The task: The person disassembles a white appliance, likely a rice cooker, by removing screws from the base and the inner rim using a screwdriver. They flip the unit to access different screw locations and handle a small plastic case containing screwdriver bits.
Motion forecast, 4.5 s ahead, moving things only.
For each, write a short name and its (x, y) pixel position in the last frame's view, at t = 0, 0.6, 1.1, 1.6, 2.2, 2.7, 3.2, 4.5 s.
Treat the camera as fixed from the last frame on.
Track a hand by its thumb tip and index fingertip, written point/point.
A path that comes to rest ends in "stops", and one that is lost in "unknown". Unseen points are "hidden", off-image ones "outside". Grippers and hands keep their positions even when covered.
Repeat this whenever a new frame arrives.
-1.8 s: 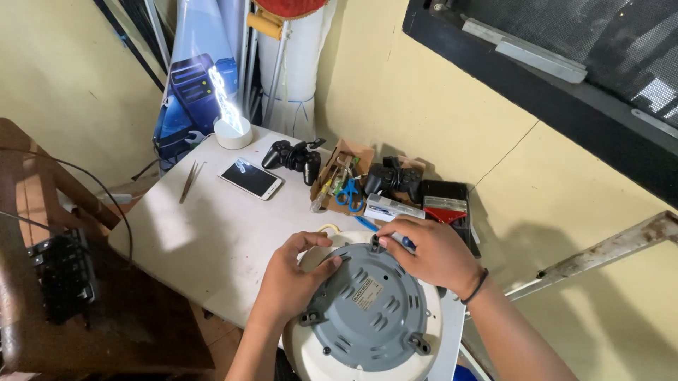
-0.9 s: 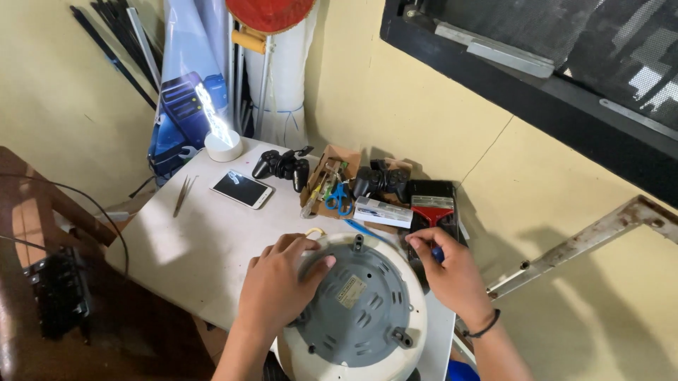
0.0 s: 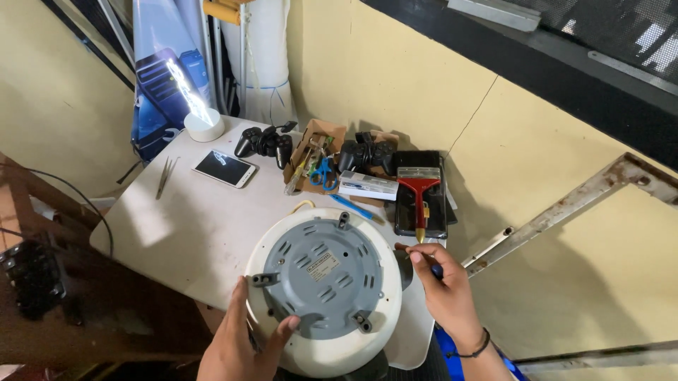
white rice cooker: (323, 288) (329, 279) (328, 278) (328, 273) (330, 273) (329, 275) (328, 275) (333, 270)
blue-handled screwdriver: (435, 271) (449, 315) (453, 324) (427, 350) (423, 353) (423, 353) (426, 350) (434, 329)
left hand: (295, 322)/(241, 276) (272, 278)/(255, 237) (241, 295)/(243, 272) (273, 353)/(305, 352) (292, 378)/(279, 356) outside/(292, 374) outside/(304, 380) (370, 230)/(360, 227)
right hand: (415, 254)/(408, 254) (425, 294)/(415, 293) (432, 306)/(421, 304) (431, 308)/(426, 313) (423, 314)/(422, 320) (422, 315)/(420, 318) (422, 315)/(419, 318) (420, 315)/(411, 319)

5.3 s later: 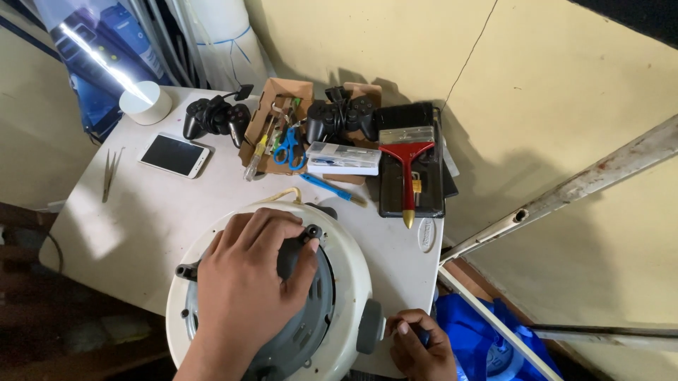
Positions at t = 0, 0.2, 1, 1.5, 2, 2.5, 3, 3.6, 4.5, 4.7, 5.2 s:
white rice cooker: (270, 298) (271, 299) (262, 300) (257, 305) (251, 314) (246, 321) (219, 352) (195, 370) (227, 342) stops
blue-handled screwdriver: (422, 337) (421, 337) (423, 333) (424, 335) (422, 333) (422, 334) (446, 335) outside outside outside outside
left hand: (310, 241)/(299, 238) (313, 247)/(303, 243) (299, 258)/(298, 245) (293, 266)/(299, 253) (295, 281)/(297, 251) (299, 347)/(295, 294) (228, 347)/(247, 328) (196, 361)/(219, 344) outside outside outside
right hand: (401, 322)/(393, 322) (401, 322)/(393, 324) (401, 319)/(394, 320) (400, 317)/(397, 322) (404, 315)/(398, 320) (404, 317)/(401, 319) (425, 313)/(416, 303) (314, 380)/(296, 372) (320, 380)/(306, 372) (320, 374)/(307, 359) (331, 375)/(320, 361)

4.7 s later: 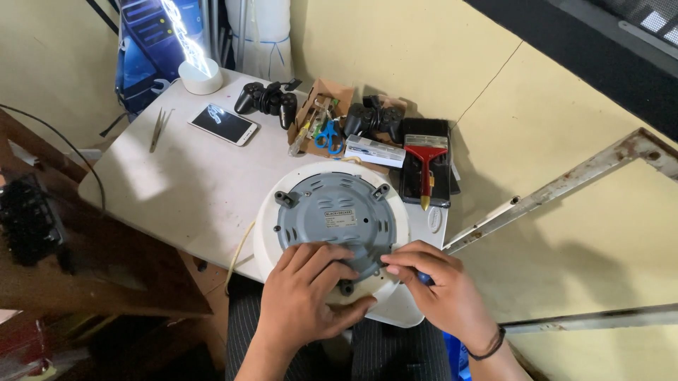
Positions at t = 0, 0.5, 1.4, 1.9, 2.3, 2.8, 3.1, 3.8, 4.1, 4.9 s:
blue-handled screwdriver: (424, 277) (431, 282) (425, 303) (425, 302) (426, 302) (422, 301) (421, 303) (441, 243) (436, 241) (431, 257)
left hand: (377, 295)/(349, 278) (357, 293)/(355, 277) (362, 279)/(356, 267) (367, 272)/(359, 261) (358, 274)/(350, 270) (359, 286)/(347, 273) (355, 299)/(341, 291) (354, 296)/(338, 291) (349, 301)/(338, 294) (349, 301)/(334, 292)
right hand: (392, 270)/(381, 260) (398, 272)/(390, 263) (400, 293)/(393, 272) (402, 285)/(403, 277) (403, 277)/(399, 271) (401, 274)/(397, 269) (401, 276)/(397, 270) (411, 232)/(402, 222) (405, 230)/(398, 223) (399, 240)/(392, 237)

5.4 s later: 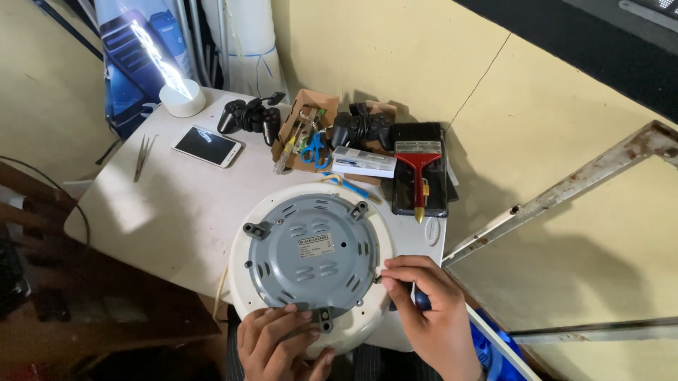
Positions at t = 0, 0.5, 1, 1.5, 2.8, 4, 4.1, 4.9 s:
white rice cooker: (311, 265) (312, 266) (314, 264) (320, 268) (303, 287) (244, 324) (252, 319) (317, 279)
blue-handled screwdriver: (422, 300) (407, 302) (455, 289) (453, 298) (417, 325) hidden hidden (428, 306)
left hand: (334, 347)/(316, 330) (332, 342)/(317, 332) (335, 343)/(314, 335) (184, 345)/(189, 333) (265, 367)/(220, 340) (158, 347)/(159, 334) (162, 312)/(164, 299) (299, 185)/(283, 180)
right hand: (389, 278)/(384, 277) (382, 280)/(377, 273) (433, 266)/(424, 266) (432, 287)/(430, 286) (376, 335)/(386, 278) (358, 345)/(341, 327) (363, 345)/(355, 323) (407, 290)/(400, 283)

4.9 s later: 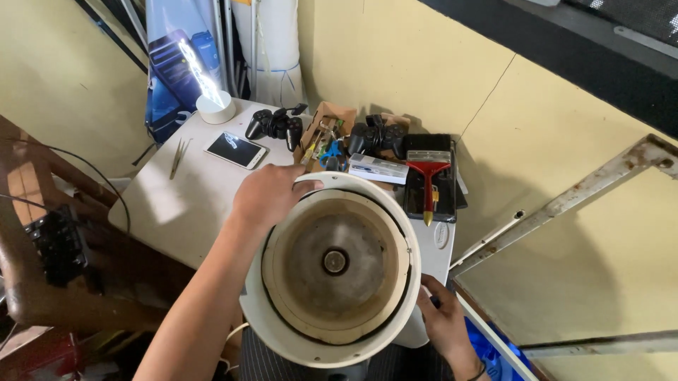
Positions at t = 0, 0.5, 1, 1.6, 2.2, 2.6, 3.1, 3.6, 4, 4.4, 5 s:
white rice cooker: (332, 269) (338, 250) (335, 247) (329, 245) (304, 233) (306, 236) (301, 234) (299, 235) (304, 238) (301, 240) (300, 242)
blue-handled screwdriver: (434, 301) (441, 294) (425, 290) (421, 255) (401, 234) (397, 230) (397, 231) (397, 232) (399, 233) stops
left hand: (320, 181)/(305, 178) (337, 176)/(318, 172) (376, 254)/(363, 222) (273, 321)/(299, 307) (191, 284)/(225, 256) (274, 248)/(283, 241) (296, 243)/(288, 249) (301, 242)/(288, 238) (296, 233)/(289, 237) (294, 234)/(284, 223) (294, 232)/(275, 222)
right hand: (415, 284)/(409, 279) (416, 288)/(420, 273) (418, 286)/(418, 286) (411, 251)/(412, 243) (395, 230)/(395, 224) (389, 226)/(392, 213) (387, 225)/(391, 217) (387, 223)/(390, 216) (388, 228)/(393, 218) stops

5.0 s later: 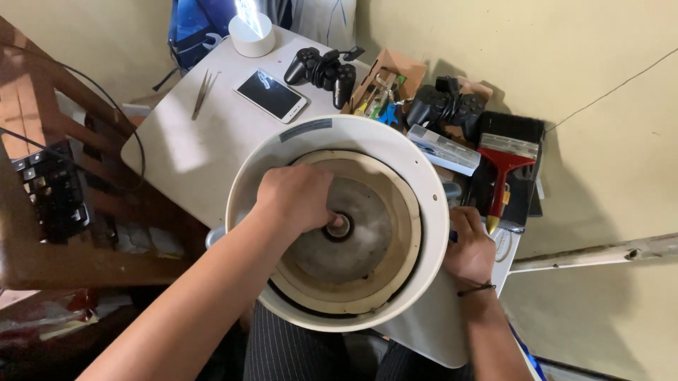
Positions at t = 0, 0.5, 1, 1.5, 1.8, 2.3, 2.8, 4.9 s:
white rice cooker: (338, 223) (341, 227) (345, 227) (353, 228) (355, 228) (354, 226) (334, 224) (371, 229)
blue-handled screwdriver: (452, 236) (455, 239) (469, 239) (466, 189) (388, 185) (392, 193) (404, 181) hidden
left hand: (336, 218)/(315, 201) (331, 216)/(318, 213) (339, 206)/(328, 207) (311, 258)/(350, 220) (330, 268)/(348, 234) (330, 266)/(333, 272) (277, 237)/(278, 215) (245, 244)/(241, 246)
right hand: (441, 225)/(446, 215) (441, 223)/(445, 219) (492, 240)/(482, 223) (465, 196)/(459, 205) (361, 184)/(375, 208) (351, 194)/(376, 210) (370, 186)/(395, 189) unknown

